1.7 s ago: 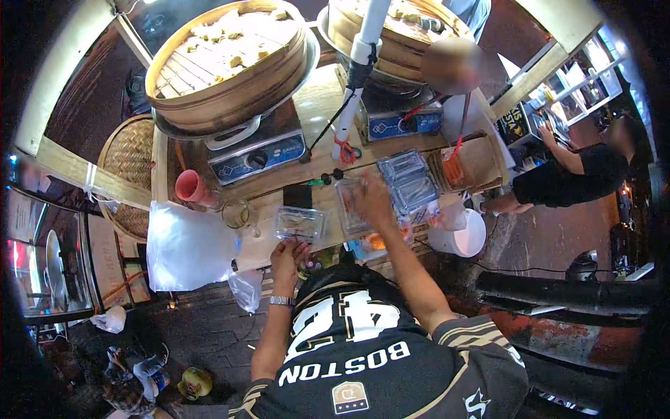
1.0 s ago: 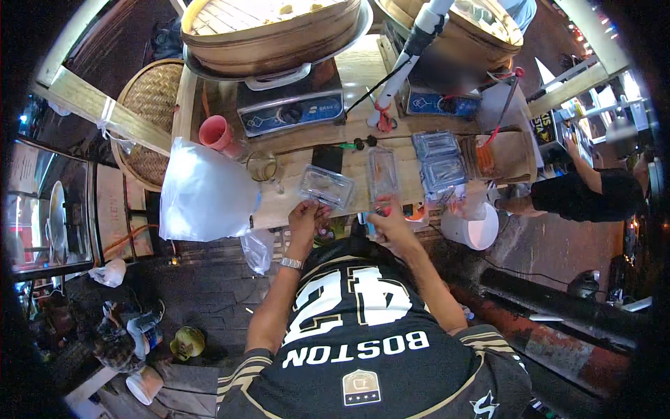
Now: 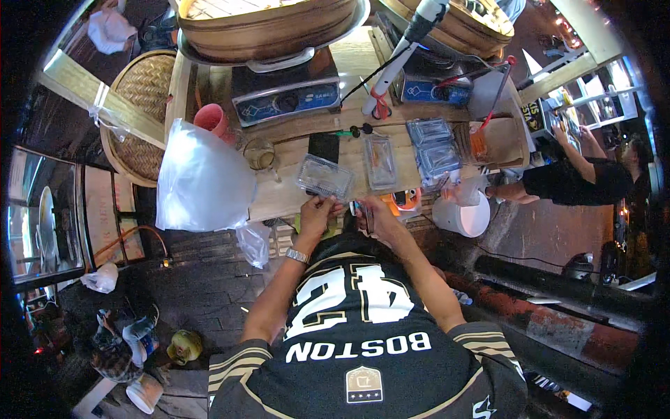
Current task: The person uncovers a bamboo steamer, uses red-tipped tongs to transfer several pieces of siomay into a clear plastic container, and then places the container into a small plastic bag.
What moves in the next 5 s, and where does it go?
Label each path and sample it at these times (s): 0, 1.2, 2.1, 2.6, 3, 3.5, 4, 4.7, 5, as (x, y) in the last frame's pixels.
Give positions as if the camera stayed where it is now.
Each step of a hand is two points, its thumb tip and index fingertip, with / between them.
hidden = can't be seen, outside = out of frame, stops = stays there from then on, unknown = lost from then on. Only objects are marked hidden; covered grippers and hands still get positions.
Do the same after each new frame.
blue and white printed plastic packet: hidden hidden hidden hidden hidden (448, 185) (442, 179) (480, 199) (479, 152)
small metal stapler: (362, 216) (356, 203) (344, 210) hidden hidden hidden hidden hidden hidden
left hand: (332, 197)/(334, 199) (326, 199)/(332, 204) (324, 200)/(325, 206) (327, 205)/(324, 212) (311, 200)/(311, 204) (363, 207)/(357, 214) (425, 176)/(431, 147) (425, 168)/(427, 142) (400, 157)/(396, 147)
right hand: (360, 199)/(359, 203) (356, 183)/(360, 193) (338, 193)/(333, 205) (329, 195)/(331, 204) (375, 183)/(378, 185) (437, 193)/(439, 188) (446, 176)/(455, 176) (478, 201)/(485, 199) (487, 171)/(494, 169)

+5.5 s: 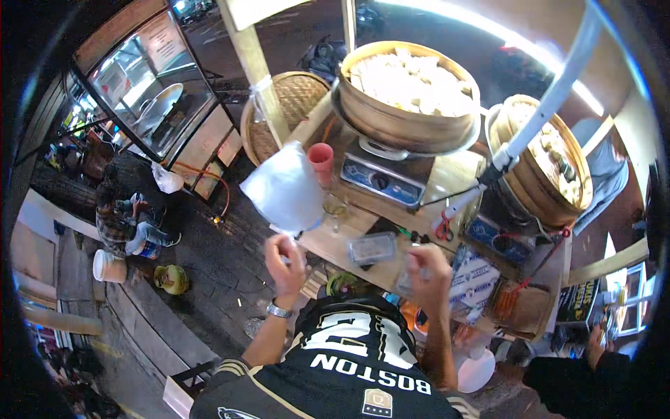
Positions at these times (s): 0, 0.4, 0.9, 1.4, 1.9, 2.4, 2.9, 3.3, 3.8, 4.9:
clear plastic container: (373, 248) (373, 248) (373, 248) (373, 248) (373, 248) (373, 248) (373, 248) (373, 248) (373, 248) (330, 235)
small translucent plastic bag: hidden (274, 189) (232, 142) (358, 141) (434, 217) (425, 273) (407, 296) (386, 290) (400, 287) (349, 269)
left hand: (295, 243)/(290, 238) (281, 208)/(245, 179) (305, 219)/(283, 193) (319, 215)/(293, 178) (388, 255)/(393, 230) (405, 279)/(410, 268) (385, 259)/(394, 265) (373, 264)/(383, 268) (378, 278)/(384, 270) (333, 268)/(337, 247)
right hand: (411, 261)/(415, 251) (281, 169)/(277, 162) (256, 83)/(260, 77) (388, 15)/(390, 15) (477, 226)/(510, 218) (435, 311)/(442, 305) (436, 320)/(433, 313) (410, 306)/(415, 301) (383, 295)/(384, 283) (342, 257)/(335, 214)

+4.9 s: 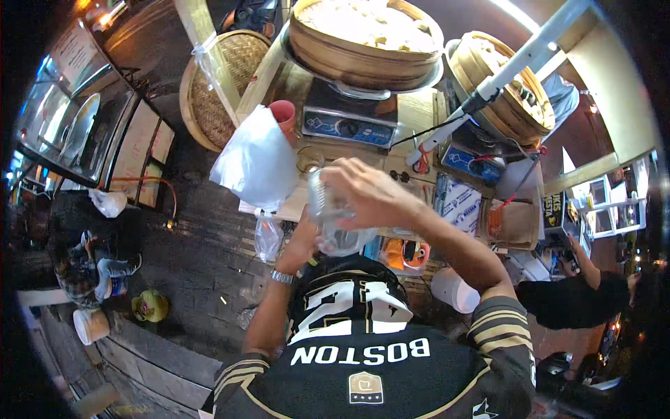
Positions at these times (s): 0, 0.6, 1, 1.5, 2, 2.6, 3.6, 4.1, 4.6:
clear plastic container: (327, 199) (355, 202) (355, 205) hidden hidden (362, 204) (362, 206) hidden hidden
clear plastic container with orange sauce: (406, 204) (406, 204) (397, 194) (352, 177) (359, 194) (365, 209) hidden hidden hidden
small translucent plastic bag: (340, 228) (350, 204) (352, 207) (345, 210) (336, 186) (358, 202) (360, 205) (373, 208) (464, 218)
left hand: (323, 233)/(320, 210) (329, 194)/(329, 191) (331, 200)/(322, 193) (332, 199)/(330, 196) (327, 197)/(321, 186) (338, 189)/(329, 184) (335, 184)/(331, 176) (376, 167)/(378, 150) (433, 191)/(442, 158)
right hand: (344, 218)/(325, 174) (352, 211)/(347, 197) (384, 206)/(406, 185) (347, 200)/(359, 161) (352, 216)/(338, 199) (490, 215)/(494, 215) (398, 218)/(395, 210) (396, 217)/(392, 206) (467, 195)/(469, 189)

